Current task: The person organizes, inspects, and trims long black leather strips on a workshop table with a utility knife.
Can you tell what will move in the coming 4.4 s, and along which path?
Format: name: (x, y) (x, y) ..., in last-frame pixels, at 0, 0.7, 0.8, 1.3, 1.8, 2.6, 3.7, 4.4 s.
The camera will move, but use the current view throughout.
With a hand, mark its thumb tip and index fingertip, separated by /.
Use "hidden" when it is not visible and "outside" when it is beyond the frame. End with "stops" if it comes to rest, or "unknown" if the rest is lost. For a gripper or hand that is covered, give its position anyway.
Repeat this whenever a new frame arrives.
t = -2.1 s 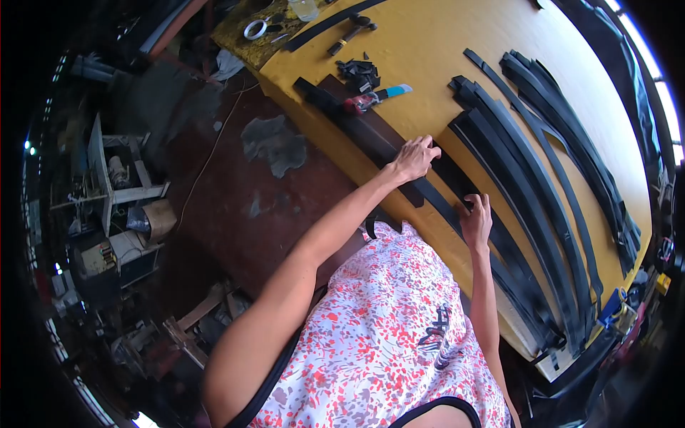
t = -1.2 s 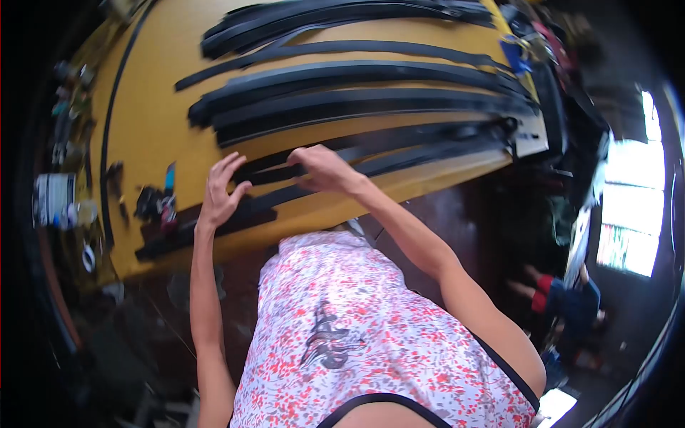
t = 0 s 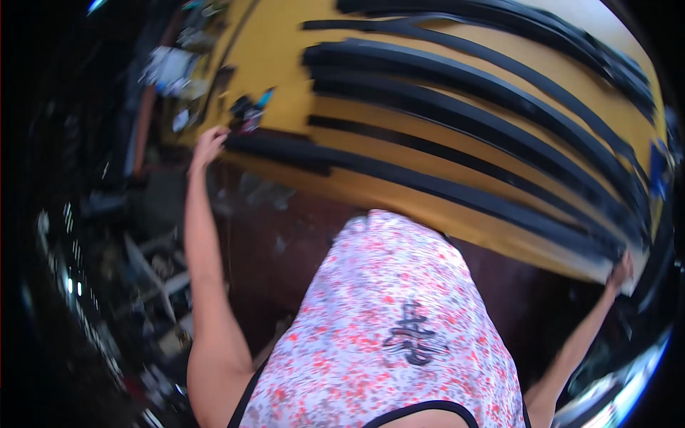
bundle of black leather strips: (407, 178) (350, 155) (340, 153) (309, 152) (305, 153) (308, 156) (304, 162) (324, 159)
left hand: (226, 136)/(229, 133) (244, 141)/(244, 136) (246, 142)/(245, 137) (247, 142)/(243, 139) (243, 143)/(245, 137) (255, 140)/(254, 138) (252, 137)/(255, 133) (268, 141)/(268, 138)
right hand: (622, 260)/(625, 249) (427, 167)/(415, 146) (336, 154)/(324, 140) (266, 152)/(263, 142) (262, 152)/(260, 144) (270, 149)/(268, 139) (271, 150)/(266, 140) (290, 156)/(285, 146)

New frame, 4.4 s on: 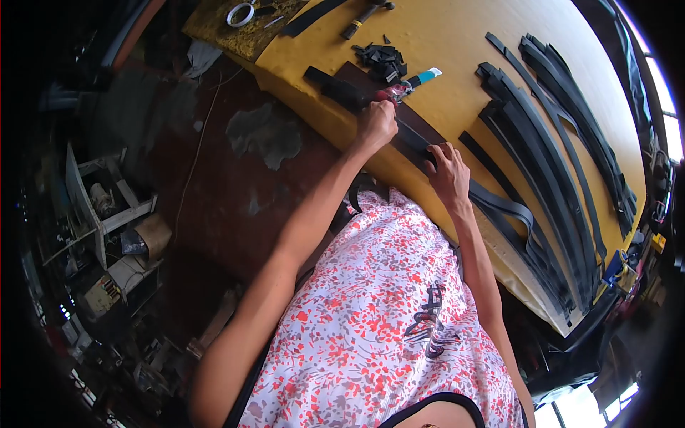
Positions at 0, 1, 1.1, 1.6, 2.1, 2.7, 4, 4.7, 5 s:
bundle of black leather strips: (478, 196) (477, 187) (478, 186) (479, 188) (487, 192) (483, 190) (476, 175) (494, 194) (502, 194)
left hand: (393, 121)/(390, 115) (379, 110)/(377, 102) (378, 109)/(376, 101) (380, 109)/(374, 99) (387, 126)/(395, 115) (377, 109)/(378, 104) (379, 95)/(373, 93) stops
right hand: (429, 163)/(431, 149) (418, 148)/(418, 131) (418, 148)/(418, 131) (420, 150)/(421, 133) (429, 150)/(431, 135) (417, 148)/(418, 133) (423, 132)/(424, 115) (411, 138)/(411, 118) (413, 137)/(413, 114)

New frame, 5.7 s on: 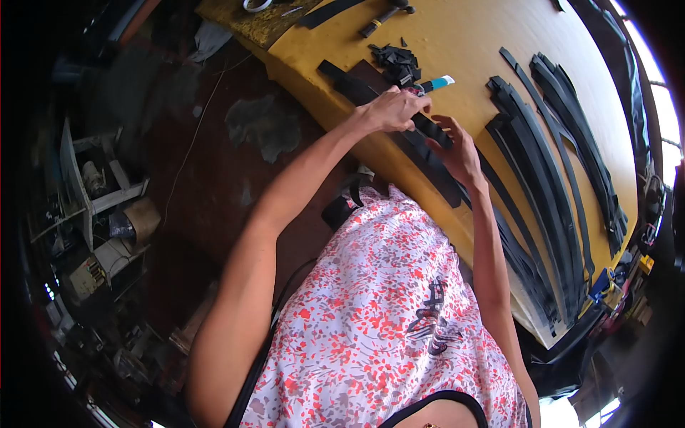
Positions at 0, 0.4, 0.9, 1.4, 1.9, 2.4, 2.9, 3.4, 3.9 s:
bundle of black leather strips: (490, 210) (471, 199) (465, 205) stops
single black leather strip: hidden hidden hidden (470, 213) (465, 230) (522, 252) (577, 219) (565, 162) (567, 140)
left hand: (410, 128)/(423, 109) (408, 121)/(413, 118) (407, 122)/(412, 119) (436, 182)/(432, 179) (302, 77)/(298, 75) outside outside (506, 28)/(505, 19) (441, 58)/(439, 51)
right hand: (429, 143)/(433, 122) (432, 171)/(442, 155) (442, 175)/(446, 170) (443, 201)/(456, 187) (525, 288)/(528, 281) (566, 349)/(574, 342) (603, 316)/(606, 315) (595, 286)/(605, 282) (575, 246)/(575, 239)

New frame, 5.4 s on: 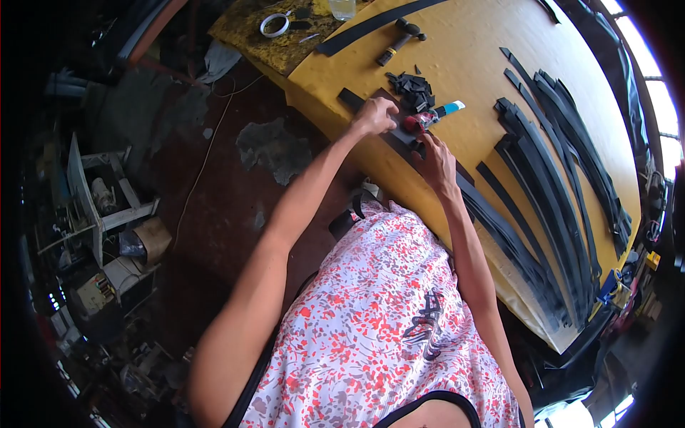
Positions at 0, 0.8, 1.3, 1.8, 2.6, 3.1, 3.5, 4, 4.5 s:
bundle of black leather strips: (474, 201) (493, 218) (465, 212) (450, 219) (437, 246) (407, 254) (408, 241) (414, 224) (425, 219)
left hand: (393, 126)/(395, 111) (430, 121)/(423, 125) (431, 134)/(423, 132) (388, 127)/(383, 126) (344, 107)/(336, 103) (349, 109)/(333, 104) (345, 124)/(336, 117) (335, 117)/(333, 103) (342, 118)/(339, 103)
right hand: (415, 154)/(420, 138) (439, 152)/(442, 140) (443, 175)/(458, 154) (542, 267)/(545, 264) (567, 328)/(568, 329) (553, 336)/(554, 327) (552, 333)/(554, 327) (548, 328)/(557, 316) (476, 243)/(489, 227)

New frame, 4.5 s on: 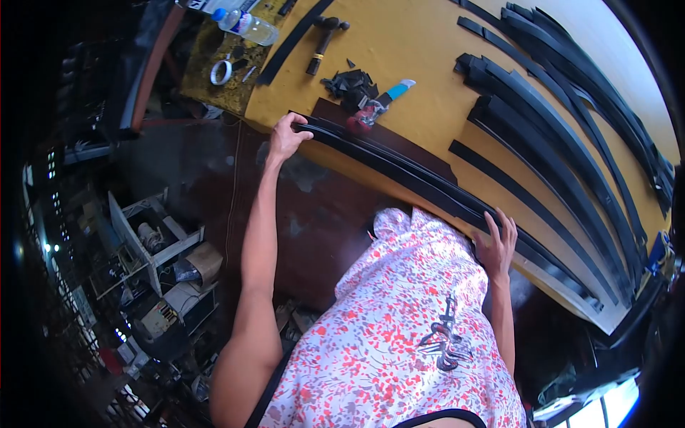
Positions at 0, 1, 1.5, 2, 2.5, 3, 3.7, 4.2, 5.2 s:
bundle of black leather strips: (449, 199) (455, 200) (463, 202) (468, 192) (472, 208) (484, 214) (505, 227) (505, 227) (482, 197)
left hand: (310, 136)/(304, 123) (308, 150)/(308, 143) (309, 145)/(309, 137) (394, 87)/(398, 73) (302, 106)/(310, 96) (327, 137)/(327, 130) (335, 135)/(332, 124) (337, 137)/(333, 129) (347, 105)/(349, 101)
right hand: (480, 235)/(490, 216) (495, 233)/(505, 218) (496, 232)/(507, 217) (428, 198)/(453, 152) (526, 260)/(537, 246) (604, 318)/(608, 308) (613, 329)/(618, 320) (603, 310)/(613, 298) (490, 219)/(499, 198)

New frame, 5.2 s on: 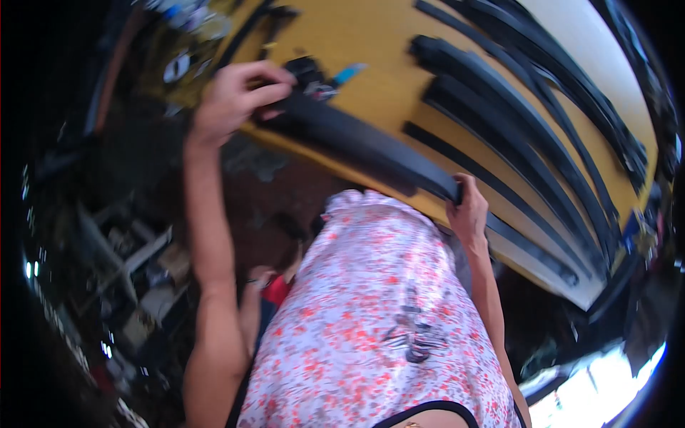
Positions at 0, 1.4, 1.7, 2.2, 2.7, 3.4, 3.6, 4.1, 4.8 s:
bundle of black leather strips: (433, 178) (574, 250) (497, 216) (455, 204) (451, 200) (451, 198) (441, 194) (417, 190) (403, 180)
left hand: (285, 93)/(288, 88) outside (233, 66)/(237, 62) (262, 114)/(263, 110) (269, 114)/(267, 105) (262, 119)/(263, 112) (257, 128)/(259, 121) (242, 124)/(244, 118) (239, 108)/(244, 101)
right hand: (448, 200)/(455, 178) (604, 327)/(604, 322) (592, 310)/(598, 303) (586, 309)/(590, 301) (576, 292)/(579, 283) (543, 267)/(550, 254) (542, 267)/(549, 255) (538, 265)/(544, 251) (532, 261)/(538, 247)

